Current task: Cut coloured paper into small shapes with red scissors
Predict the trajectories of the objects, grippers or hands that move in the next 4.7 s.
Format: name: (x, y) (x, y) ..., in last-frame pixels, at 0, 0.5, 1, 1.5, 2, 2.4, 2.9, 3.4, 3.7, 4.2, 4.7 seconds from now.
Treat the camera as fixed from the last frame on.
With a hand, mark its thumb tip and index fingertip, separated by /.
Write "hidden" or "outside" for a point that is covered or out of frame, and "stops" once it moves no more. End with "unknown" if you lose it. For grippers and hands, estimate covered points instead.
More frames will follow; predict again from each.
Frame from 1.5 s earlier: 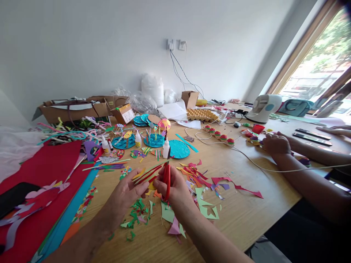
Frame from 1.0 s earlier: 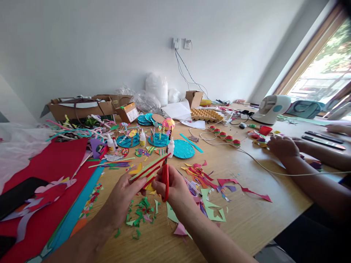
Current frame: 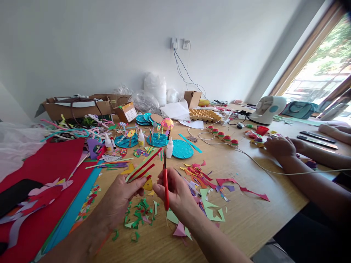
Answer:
red-handled scissors: (166, 180) (162, 204) (161, 203) (162, 202) (163, 204) (164, 204) (165, 204) (173, 184) (177, 179) stops
yellow paper fish with red and green strips: (138, 178) (137, 177) (139, 180) (139, 181) (140, 182) (141, 183) (141, 183) (142, 184) (158, 178) (152, 178) (142, 173)
left hand: (149, 177)/(152, 175) (147, 176)/(149, 173) (149, 178)/(153, 174) (149, 179)/(153, 175) (150, 181)/(152, 180) (151, 182)/(154, 180) (150, 182)/(152, 180) (153, 183)/(156, 179) (145, 183)/(145, 165) (141, 177)/(151, 179) (149, 180)/(150, 165)
right hand: (153, 187)/(161, 184) (158, 200)/(165, 209) (158, 200)/(165, 209) (158, 201)/(167, 210) (160, 202)/(167, 210) (162, 203)/(170, 210) (162, 203)/(169, 210) (155, 197)/(164, 187) (161, 184)/(167, 179) (160, 186)/(162, 184) (157, 188)/(164, 179)

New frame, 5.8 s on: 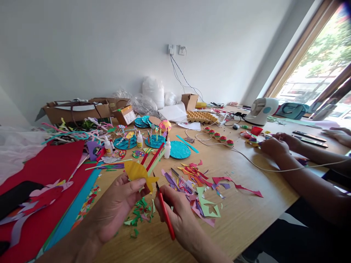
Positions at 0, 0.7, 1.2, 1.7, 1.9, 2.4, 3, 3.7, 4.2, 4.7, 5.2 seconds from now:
red-handled scissors: (164, 208) (160, 211) (162, 209) (163, 209) (163, 209) (163, 211) (164, 210) (165, 211) (165, 211) (165, 215) (165, 216)
yellow paper fish with red and green strips: (138, 173) (137, 172) (141, 173) (142, 174) (142, 174) (141, 176) (144, 178) (145, 179) (144, 180) (143, 184) (143, 185)
left hand: (147, 178)/(148, 174) (150, 175)/(150, 173) (152, 177)/(151, 176) (154, 176)/(153, 176) (154, 177)/(153, 176) (152, 180)/(152, 179) (156, 183)/(156, 182) (156, 185)/(156, 184) (155, 186)/(155, 186) (154, 190)/(157, 188) (152, 192)/(157, 185)
right hand: (155, 200)/(162, 211) (150, 203)/(157, 217) (151, 202)/(153, 216) (153, 201)/(156, 217) (152, 201)/(158, 218) (153, 203)/(157, 217) (153, 202)/(159, 216) (153, 201)/(159, 219) (153, 204)/(161, 220) (152, 208)/(162, 223) (155, 208)/(163, 221)

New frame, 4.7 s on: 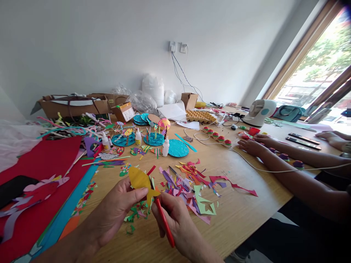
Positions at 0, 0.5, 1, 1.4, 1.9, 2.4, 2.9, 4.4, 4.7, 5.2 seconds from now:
left hand: (151, 187)/(154, 184) (150, 189)/(155, 182) (144, 183)/(148, 180) (144, 180)/(149, 173) (148, 184)/(152, 176) (149, 185)/(153, 177) (149, 185)/(154, 177) (146, 188)/(152, 175) (146, 187)/(152, 175) (146, 182)/(147, 180)

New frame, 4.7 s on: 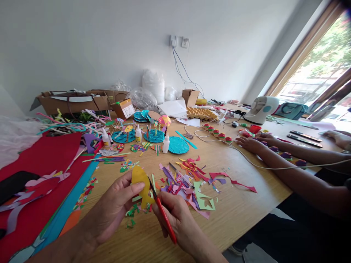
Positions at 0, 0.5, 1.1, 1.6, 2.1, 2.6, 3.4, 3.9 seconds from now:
red-handled scissors: (161, 207) (160, 207) (165, 203) (161, 204) (162, 205) (161, 204) (167, 201) (152, 173)
yellow paper fish with red and green strips: (141, 182) (141, 178) (143, 177) (141, 181) (141, 182) (142, 181) (143, 184) (147, 193)
left hand: (146, 183)/(152, 171) (146, 178)/(147, 176) (149, 176)/(150, 175) (147, 183)/(149, 179) (147, 183)/(151, 175) (147, 182)/(149, 181) (149, 186)/(150, 185) (154, 196)/(158, 189)
right hand: (148, 206)/(159, 217) (149, 202)/(153, 214) (153, 197)/(160, 210) (151, 203)/(160, 214) (147, 203)/(159, 215) (148, 202)/(159, 215) (155, 195)/(164, 203) (154, 184)/(155, 180)

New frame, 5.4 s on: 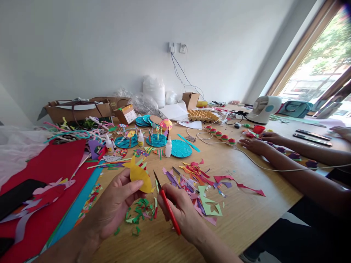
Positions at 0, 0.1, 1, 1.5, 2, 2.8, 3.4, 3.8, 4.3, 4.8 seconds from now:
red-handled scissors: (166, 201) (165, 205) (163, 207) (165, 207) stops
yellow paper fish with red and green strips: (140, 176) (140, 177) (143, 179) (144, 180) (144, 181) (143, 182) stops
left hand: (146, 180)/(147, 173) (146, 182)/(147, 174) (149, 183)/(151, 176) (150, 184)/(152, 176) (150, 185)/(150, 181) (149, 186)/(150, 182) stops
right hand: (156, 196)/(164, 209) (156, 202)/(163, 213) (153, 202)/(160, 216) (151, 203)/(162, 216) (151, 203)/(162, 216) (150, 204)/(163, 220) (152, 204)/(162, 219) (151, 206)/(162, 219) stops

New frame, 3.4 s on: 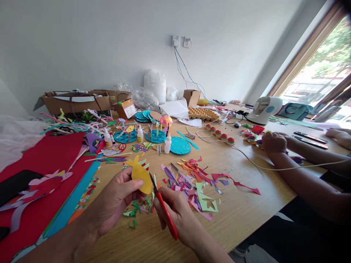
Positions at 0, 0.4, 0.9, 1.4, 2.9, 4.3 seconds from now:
left hand: (148, 180)/(149, 176) (148, 182)/(149, 176) (148, 182)/(149, 177) (148, 183)/(149, 177) (150, 183)/(152, 177) (149, 187)/(150, 185)

